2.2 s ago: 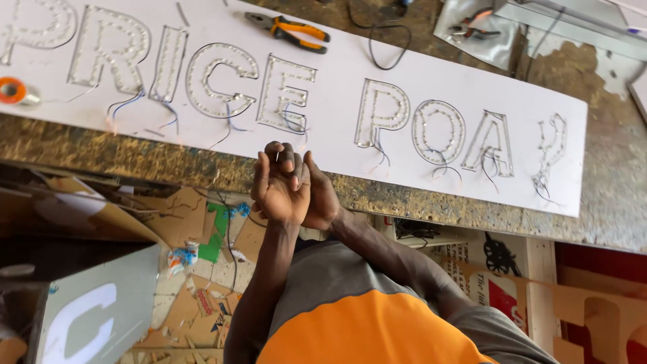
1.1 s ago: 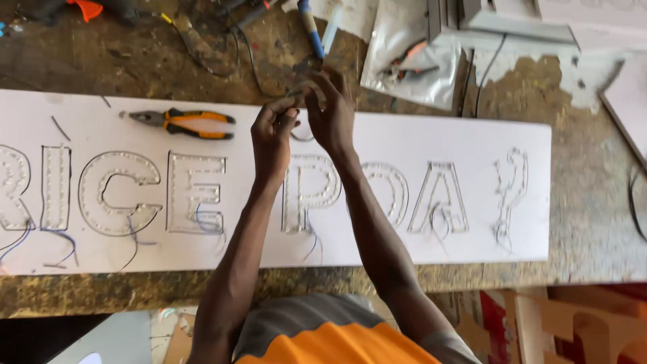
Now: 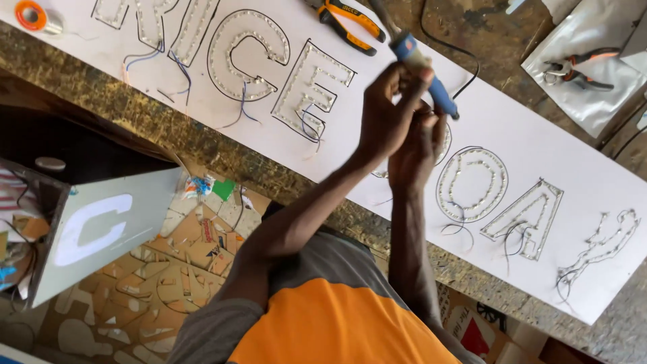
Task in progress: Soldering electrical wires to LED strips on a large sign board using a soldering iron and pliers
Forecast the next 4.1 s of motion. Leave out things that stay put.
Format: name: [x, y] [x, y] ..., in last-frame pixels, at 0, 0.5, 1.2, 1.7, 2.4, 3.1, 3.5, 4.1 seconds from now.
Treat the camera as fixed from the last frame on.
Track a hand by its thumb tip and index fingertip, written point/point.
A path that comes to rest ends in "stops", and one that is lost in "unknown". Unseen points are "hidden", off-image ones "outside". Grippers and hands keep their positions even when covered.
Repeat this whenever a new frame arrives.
blue-handled soldering iron: [412, 59] [382, 106] [337, 69] [322, 66] [308, 58] [275, 31] outside [265, 27]
orange spool of solder wire: [35, 16] [35, 16] [35, 16] [35, 16] [35, 16] [35, 16] [35, 16] [61, 46]
short blue wire piece: [185, 78] [185, 78] [185, 78] [185, 78] [179, 81] [220, 88] stops
left hand: [428, 74]/[431, 65] [363, 140]/[362, 105] [183, 92]/[188, 84] [108, 45]/[99, 28] [183, 82]/[169, 72] [115, 40]/[109, 30] [90, 29]/[84, 29] [109, 61]/[104, 64]
right hand: [428, 117]/[433, 94] [392, 128]/[391, 99] [361, 72]/[332, 57] [331, 66]/[311, 59] [316, 59]/[294, 47] [270, 24]/[266, 17] outside [253, 14]/[249, 11]

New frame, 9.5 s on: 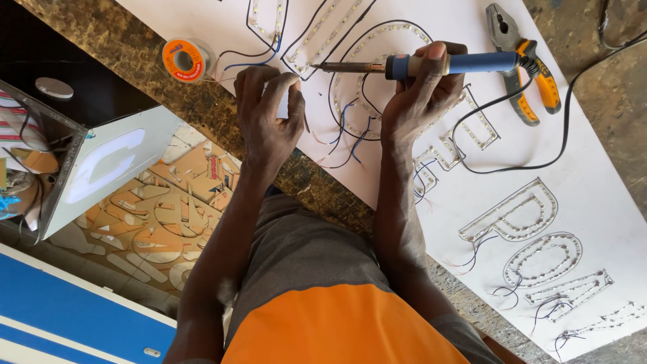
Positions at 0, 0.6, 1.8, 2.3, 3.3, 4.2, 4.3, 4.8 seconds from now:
blue-handled soldering iron: [410, 67] [411, 66] [409, 66] [427, 65] [433, 67] [443, 64] [444, 63] [447, 52]
short blue wire piece: [343, 117] [343, 117] [343, 117] [343, 117] [343, 117] [356, 116] [350, 117] [350, 118]
left hand: [292, 82]/[298, 79] [296, 83]/[301, 78] [299, 81]/[303, 75] [295, 88]/[300, 83] [275, 119]/[294, 104] [351, 123]/[349, 118] [348, 122]/[347, 121] [348, 109]/[352, 104]
right hand: [442, 50]/[420, 60] [443, 48]/[419, 60] [443, 50]/[418, 61] [466, 50]/[436, 65] [474, 53]/[442, 60] [490, 54]/[453, 54] [491, 53]/[457, 54] [493, 52]/[460, 41]

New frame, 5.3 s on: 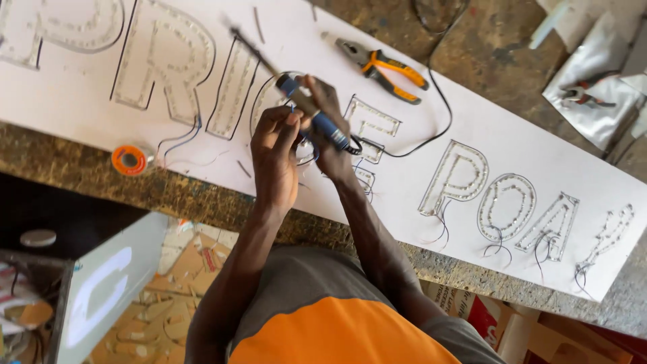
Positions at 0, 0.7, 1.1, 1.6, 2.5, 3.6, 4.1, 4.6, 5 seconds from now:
blue-handled soldering iron: [293, 91] [265, 85] [257, 86] [245, 91] [255, 93] [263, 93] [259, 94] [258, 95] [248, 88]
orange and black pliers: [382, 69] [382, 69] [386, 65] [329, 123] [316, 117] [316, 118] [326, 107] [372, 65] [378, 78]
short blue wire piece: [295, 113] [292, 104] [289, 107] [286, 112] [294, 116] [298, 116] [294, 115] [288, 114] [280, 105]
left hand: [295, 115]/[300, 115] [290, 114]/[296, 105] [286, 114]/[291, 107] [284, 120]/[287, 114] [286, 121]/[290, 113] [292, 122]/[296, 114] [289, 125]/[292, 118] [284, 125]/[289, 118] [279, 113]/[284, 108]
right hand: [301, 121]/[310, 77] [367, 85]/[389, 47] [402, 68]/[378, 61] [323, 143]/[311, 103] [303, 155]/[308, 111] [302, 148]/[310, 113] [310, 129]/[324, 101] [362, 87]/[376, 52] [294, 197]/[286, 194]

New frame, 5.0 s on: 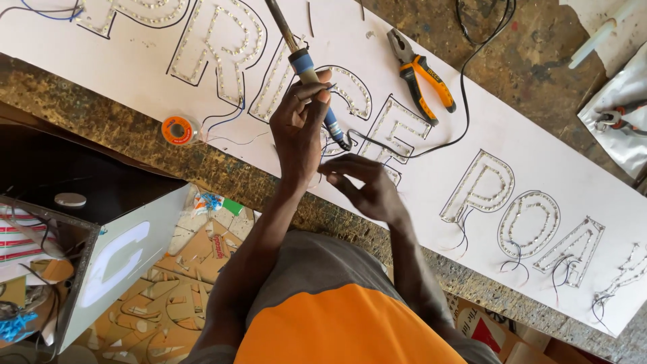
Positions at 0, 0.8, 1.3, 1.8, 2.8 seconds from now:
blue-handled soldering iron: [303, 66] [290, 97] [329, 90] [318, 180] [288, 149]
short blue wire piece: [328, 88] [315, 119] [296, 185] [325, 218] [298, 197]
left hand: [329, 93]/[333, 89] [318, 122]/[322, 110] [286, 182]/[292, 171] [323, 234]/[327, 215] [281, 215]/[285, 200]
right hand: [328, 179]/[320, 175] [324, 143]/[334, 93] [380, 121]/[351, 93] [358, 208]/[355, 205] [313, 189]/[320, 182]

